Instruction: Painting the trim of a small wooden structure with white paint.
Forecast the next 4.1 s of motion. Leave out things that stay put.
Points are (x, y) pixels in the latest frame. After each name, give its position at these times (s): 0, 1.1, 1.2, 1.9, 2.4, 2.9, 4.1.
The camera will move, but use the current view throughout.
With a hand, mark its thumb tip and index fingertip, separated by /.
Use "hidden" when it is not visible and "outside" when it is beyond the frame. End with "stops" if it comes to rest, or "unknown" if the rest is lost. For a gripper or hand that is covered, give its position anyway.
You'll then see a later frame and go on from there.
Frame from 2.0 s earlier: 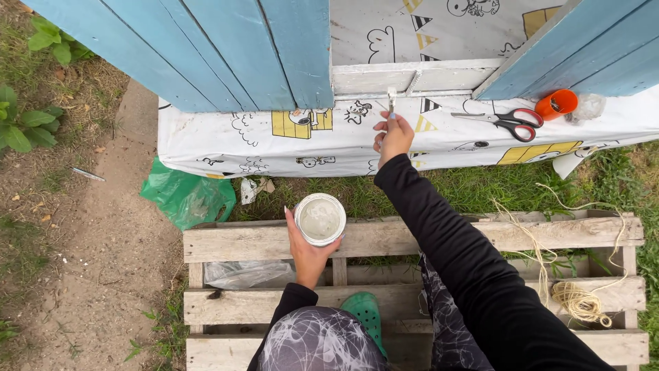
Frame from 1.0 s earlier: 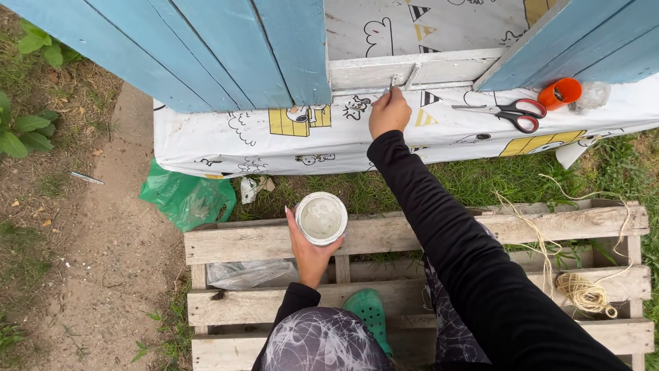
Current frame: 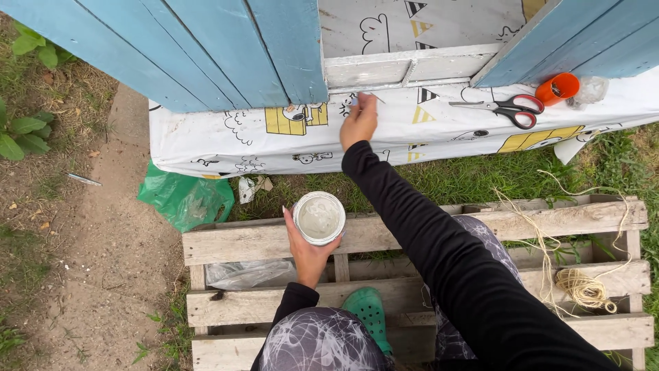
small wooden-handled paintbrush: (360, 97) (346, 94) (345, 95) (344, 96) (337, 90) (347, 87) (369, 87)
right hand: (356, 103)/(357, 96) (353, 102)/(346, 96) (354, 97)/(347, 94) (354, 110)/(346, 94) (347, 108)/(340, 90) (359, 103)/(353, 89) (366, 100)/(369, 87)

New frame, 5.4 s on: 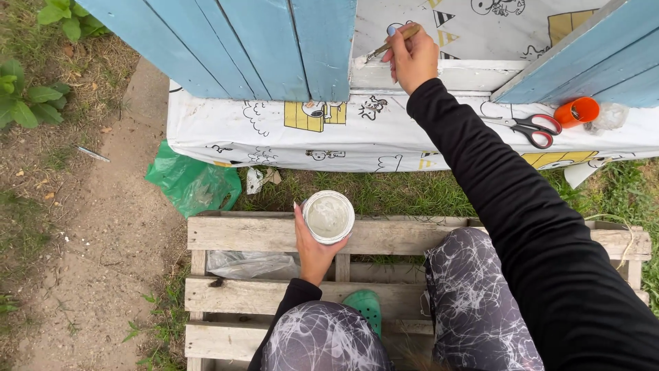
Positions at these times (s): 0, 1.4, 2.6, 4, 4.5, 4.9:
white paint can: (328, 216) (347, 200) (351, 192) (393, 141) (374, 124) (362, 145)
small wooden-handled paintbrush: (387, 45) (382, 194) (363, 195) (453, 141) (417, 69) (428, 52)
left hand: (347, 235)/(295, 205) (363, 228)/(310, 185) (372, 227)/(335, 189) (408, 176)/(350, 111) (393, 155)/(330, 102) (381, 174)/(320, 125)
right hand: (396, 28)/(394, 41) (388, 195)/(385, 193) (369, 200)/(362, 191) (477, 126)/(469, 133) (439, 57)/(438, 65) (444, 31)/(444, 42)

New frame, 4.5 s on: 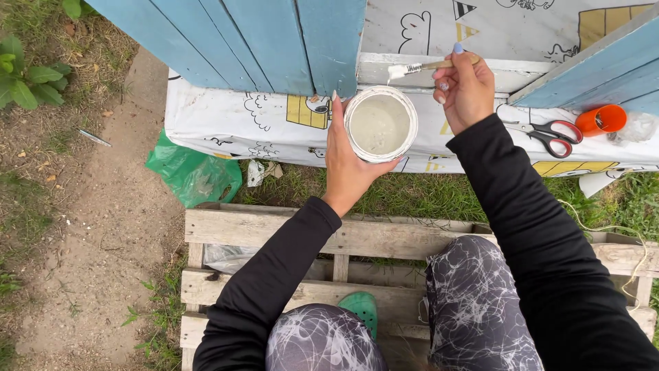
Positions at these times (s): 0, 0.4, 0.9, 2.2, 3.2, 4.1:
white paint can: (380, 125) (367, 146) (366, 158) (366, 162) (367, 169) (370, 169)
small wooden-handled paintbrush: (430, 66) (444, 47) (422, 34) (403, 32) (397, 95) (481, 47)
left hand: (399, 159)/(334, 99) (386, 178)/(323, 123) (383, 188)/(322, 136) (386, 194)/(321, 139) (386, 201)/(320, 143) (388, 200)/(327, 145)
right hand: (455, 53)/(454, 62) (463, 25)/(462, 37) (441, 16)/(439, 26) (424, 10)/(420, 35) (399, 111)/(400, 106) (504, 25)/(497, 42)

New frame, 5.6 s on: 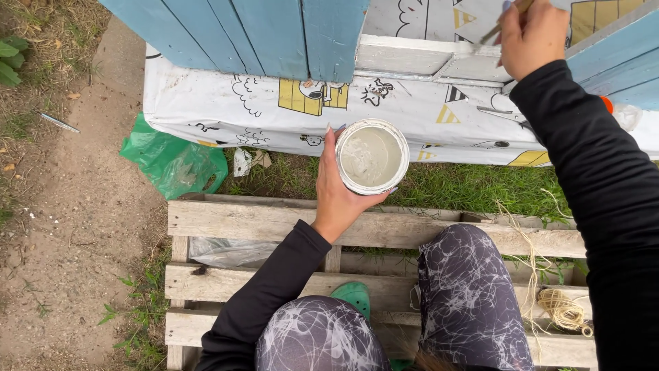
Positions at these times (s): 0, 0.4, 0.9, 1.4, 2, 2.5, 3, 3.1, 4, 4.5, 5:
small wooden-handled paintbrush: (498, 26) (490, 22) (389, 68) (387, 63) (482, 60) (535, 34) (529, 35) (545, 40) hidden hidden (531, 90)
right hand: (515, 4)/(518, 29) (501, 12)/(504, 18) (392, 82)/(391, 78) (390, 81)/(390, 75) (494, 60)/(491, 56) (557, 11)/(548, 30) (552, 10)/(543, 37) (551, 12)/(542, 38) unknown

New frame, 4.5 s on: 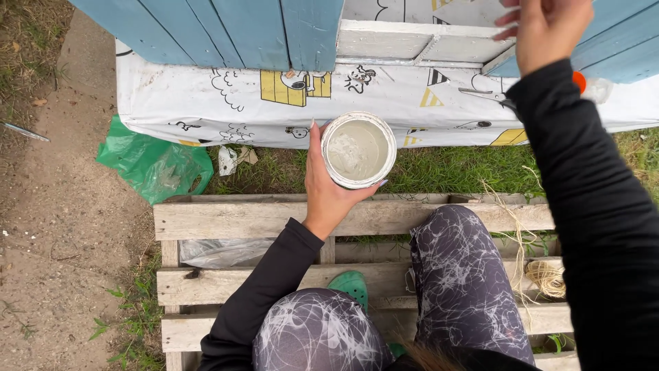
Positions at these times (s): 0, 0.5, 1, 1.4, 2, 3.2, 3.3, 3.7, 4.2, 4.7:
small wooden-handled paintbrush: hidden (507, 68) (507, 71) (517, 66) (510, 60) (441, 75) (464, 90) (391, 166) (378, 158) (410, 165)
left hand: (378, 182)/(310, 127) (377, 184)/(311, 129) (380, 185)/(315, 129) (380, 185)/(317, 130) (379, 187)/(318, 132) (380, 187)/(315, 130) (380, 189)/(321, 131) (378, 193)/(348, 145) (381, 194)/(347, 145) (379, 186)/(327, 136)
right hand: outside/(525, 7) (519, 73)/(516, 70) (518, 75)/(510, 74) (536, 70)/(526, 72) (499, 73)/(506, 66) (446, 89)/(445, 83) (468, 98)/(468, 94) (401, 178)/(398, 173) (386, 162)/(383, 162) (428, 169)/(418, 168)

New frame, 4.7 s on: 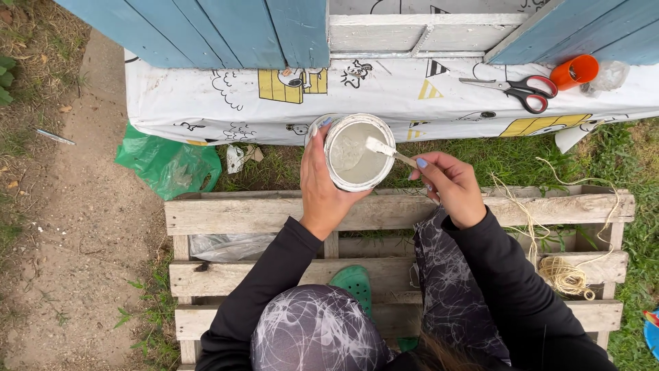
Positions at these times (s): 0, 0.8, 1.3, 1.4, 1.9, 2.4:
small wooden-handled paintbrush: (404, 159) (404, 160) (400, 140) (397, 140) (465, 69) (487, 68)
right hand: (422, 162)/(412, 161) (418, 164)/(410, 160) (413, 145)/(416, 141) (413, 143)/(414, 140) (474, 81)/(473, 76) (487, 79)/(485, 78)

